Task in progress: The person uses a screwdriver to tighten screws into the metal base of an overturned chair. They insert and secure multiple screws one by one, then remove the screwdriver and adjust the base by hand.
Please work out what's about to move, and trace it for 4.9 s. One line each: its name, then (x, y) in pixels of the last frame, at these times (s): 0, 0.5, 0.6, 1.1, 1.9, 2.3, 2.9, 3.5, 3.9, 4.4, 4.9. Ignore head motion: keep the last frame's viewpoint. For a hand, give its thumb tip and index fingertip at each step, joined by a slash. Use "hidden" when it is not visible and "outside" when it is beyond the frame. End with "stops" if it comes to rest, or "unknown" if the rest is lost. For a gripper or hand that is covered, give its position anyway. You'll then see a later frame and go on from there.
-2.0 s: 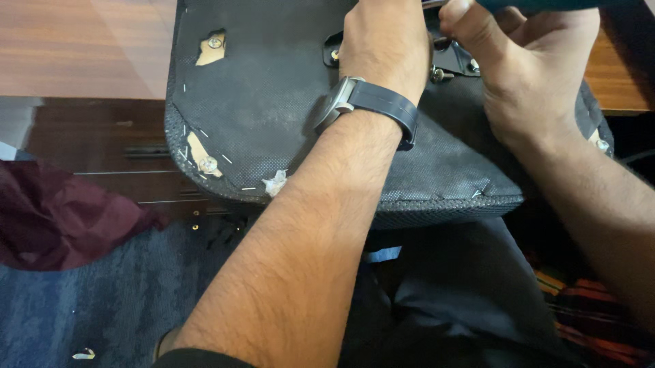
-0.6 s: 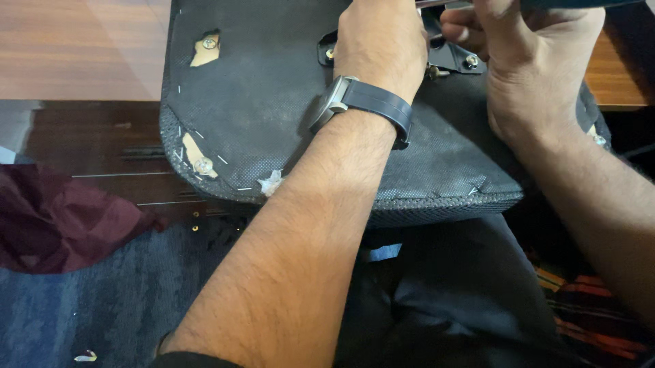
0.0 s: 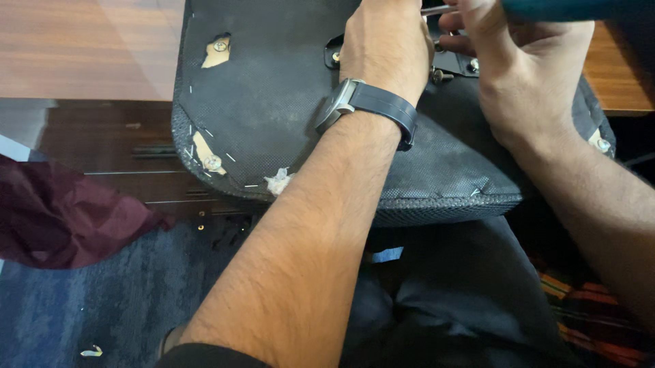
teal-handled screwdriver: (542, 9) (631, 6) (632, 2) (577, 7) hidden hidden hidden hidden hidden hidden hidden
metal screw: (441, 76) (441, 76) (441, 76) (441, 76) (441, 76) (441, 76) (415, 80) (390, 85) (368, 68) hidden hidden
left hand: (418, 16)/(412, 8) (438, 17)/(417, 6) (437, 16)/(416, 13) (435, 11)/(411, 16) (414, 2)/outside (361, 26)/outside (369, 23)/(332, 16) (328, 21)/(329, 15) (320, 60)/(322, 39) (316, 45)/(314, 35) (312, 42)/(314, 32)
right hand: (484, 25)/(460, 22) outside/(529, 9) outside/(544, 13) (573, 36)/(618, 9) (533, 7)/(531, 9) (385, 44)/outside (383, 43)/outside (395, 82)/(396, 62) (376, 74)/(379, 56) (331, 59)/(328, 44) (336, 59)/(331, 42)

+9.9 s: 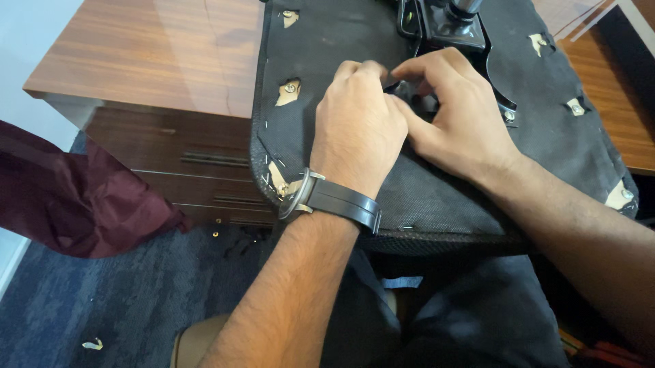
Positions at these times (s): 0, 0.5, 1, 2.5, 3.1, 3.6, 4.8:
left hand: (384, 93)/(382, 80) (386, 95)/(379, 80) (384, 96)/(379, 88) (382, 92)/(380, 88) (380, 92)/(381, 78) (381, 91)/(380, 85) (381, 92)/(373, 69)
right hand: (393, 104)/(402, 84) (388, 108)/(403, 85) (392, 106)/(394, 90) (392, 102)/(398, 86) (391, 106)/(393, 80) (392, 101)/(393, 78) (400, 101)/(403, 71)

